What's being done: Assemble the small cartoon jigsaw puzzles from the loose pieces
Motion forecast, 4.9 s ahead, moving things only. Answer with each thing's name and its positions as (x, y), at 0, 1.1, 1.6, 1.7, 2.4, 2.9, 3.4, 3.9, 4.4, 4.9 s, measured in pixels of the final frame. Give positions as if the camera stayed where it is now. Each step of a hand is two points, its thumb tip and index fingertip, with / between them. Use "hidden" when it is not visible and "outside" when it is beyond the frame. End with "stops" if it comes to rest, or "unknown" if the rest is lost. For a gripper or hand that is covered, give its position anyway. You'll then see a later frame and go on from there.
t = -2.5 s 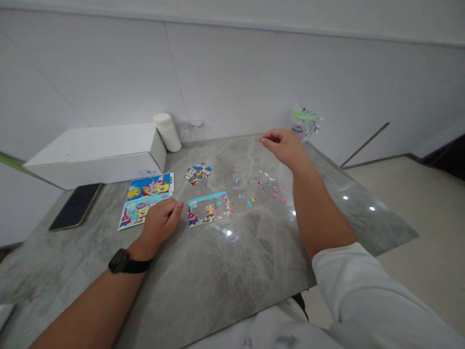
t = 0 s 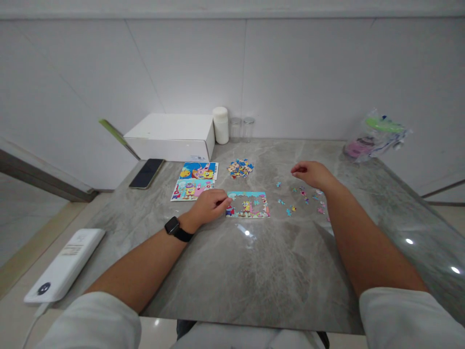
small multicolored jigsaw piece: (293, 174) (242, 190) (241, 197) (241, 198) (240, 204) stops
left hand: (232, 200)/(223, 209) (242, 197)/(237, 203) (240, 202)/(238, 208) (240, 204)/(238, 210) (239, 216)/(238, 213) (240, 217)/(239, 214) (238, 215)/(238, 211) (238, 214)/(239, 210) (239, 211)/(241, 210) (240, 210)/(243, 208)
right hand: (294, 175)/(292, 175) (242, 192)/(243, 189) (241, 196)/(241, 195) (243, 198)/(241, 197) (244, 204)/(241, 204) (244, 203)/(241, 203) (246, 197)/(243, 196) (243, 199)/(240, 198) (242, 200)/(240, 199) (249, 198)/(246, 198)

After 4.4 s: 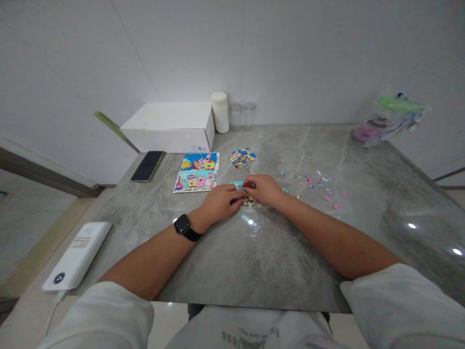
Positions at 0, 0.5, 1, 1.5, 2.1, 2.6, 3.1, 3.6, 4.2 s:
left hand: (242, 201)/(244, 200) (243, 200)/(246, 198) (243, 200)/(245, 198) (243, 193)/(233, 206) (239, 193)/(234, 201) (239, 192)/(233, 201) (239, 193)/(233, 202) stops
right hand: (245, 189)/(243, 189) (252, 188)/(249, 188) (252, 195)/(250, 193) (255, 178)/(252, 178) (354, 127)/(349, 130) (337, 177)/(333, 178) (324, 181)/(321, 178) (325, 183)/(324, 182) (312, 179)/(305, 175)

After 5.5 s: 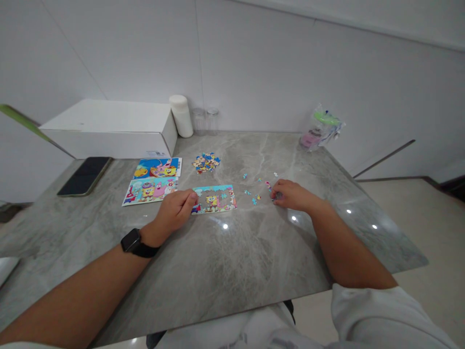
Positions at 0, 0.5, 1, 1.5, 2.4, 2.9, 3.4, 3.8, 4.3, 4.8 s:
small blue and pink jigsaw piece: hidden hidden (272, 205) (271, 205) (220, 173) (209, 184) (208, 187) (207, 188) (211, 183) (209, 189)
left hand: (195, 195)/(194, 206) (195, 195)/(196, 206) (197, 194)/(195, 207) (199, 196)/(198, 208) (193, 169)/(192, 174) (203, 186)/(202, 189) (203, 189)/(203, 193) (202, 189)/(202, 194) (199, 186)/(203, 186) (208, 195)/(207, 187)
right hand: (276, 202)/(273, 199) (267, 210)/(264, 209) (272, 208)/(273, 208) (273, 207)/(270, 205) (221, 174)/(222, 173) (210, 185)/(212, 184) (211, 188)/(210, 187) (212, 191)/(209, 188) (216, 188)/(211, 183) (213, 192)/(209, 188)

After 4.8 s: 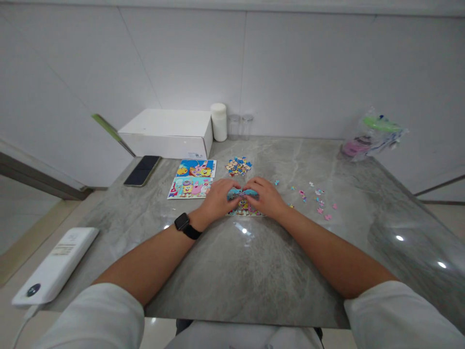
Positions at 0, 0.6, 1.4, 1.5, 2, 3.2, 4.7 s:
left hand: (240, 198)/(240, 190) (237, 198)/(238, 197) (233, 197)/(238, 196) (232, 197)/(238, 196) (231, 197)/(238, 199) (231, 197)/(237, 197) (242, 218)/(243, 194)
right hand: (245, 196)/(241, 192) (249, 196)/(244, 196) (248, 199)/(240, 197) (247, 200)/(239, 199) (248, 199)/(241, 198) (247, 200)/(240, 199) (266, 215)/(254, 191)

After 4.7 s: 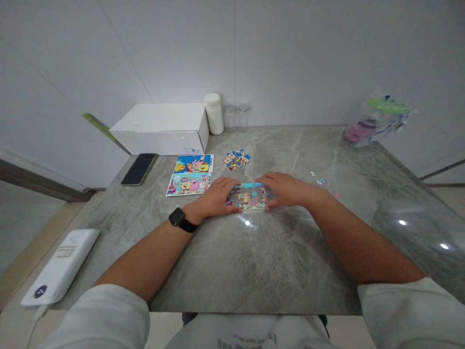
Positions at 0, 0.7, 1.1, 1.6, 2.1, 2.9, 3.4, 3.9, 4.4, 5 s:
small light blue jigsaw piece: (277, 174) (277, 174) (277, 174) (277, 174) (277, 174) (273, 177) (248, 186) (241, 185) (234, 175) (236, 183)
left hand: (243, 212)/(242, 187) (242, 214)/(243, 187) (242, 213)/(242, 183) (230, 180)/(231, 179) (228, 179)/(231, 178) (229, 179)/(232, 178) (245, 192)/(244, 193) (240, 186)/(237, 192) (232, 178)/(232, 182) (236, 183)/(234, 188)
right hand: (267, 208)/(253, 184) (269, 207)/(257, 189) (273, 200)/(261, 180) (301, 158)/(297, 156) (282, 174)/(275, 173) (277, 178)/(276, 177) (250, 188)/(251, 185) (253, 167)/(252, 167) (252, 172)/(247, 173) (239, 187)/(234, 180)

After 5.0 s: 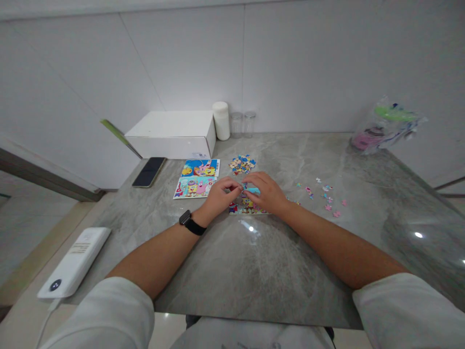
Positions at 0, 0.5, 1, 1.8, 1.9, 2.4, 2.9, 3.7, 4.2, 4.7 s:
left hand: (241, 187)/(240, 192) (242, 188)/(241, 193) (232, 183)/(234, 182) (235, 192)/(235, 192) (235, 192)/(235, 192) (235, 191)/(235, 191) (236, 192)/(235, 192) (239, 194)/(235, 191) (236, 187)/(236, 188) (239, 186)/(229, 198)
right hand: (245, 191)/(240, 185) (244, 191)/(239, 186) (243, 193)/(243, 191) (240, 200)/(241, 197) (240, 200)/(240, 197) (240, 200)/(240, 197) (246, 194)/(245, 194) (245, 196)/(245, 196) (246, 195)/(245, 196) (287, 149)/(283, 150)

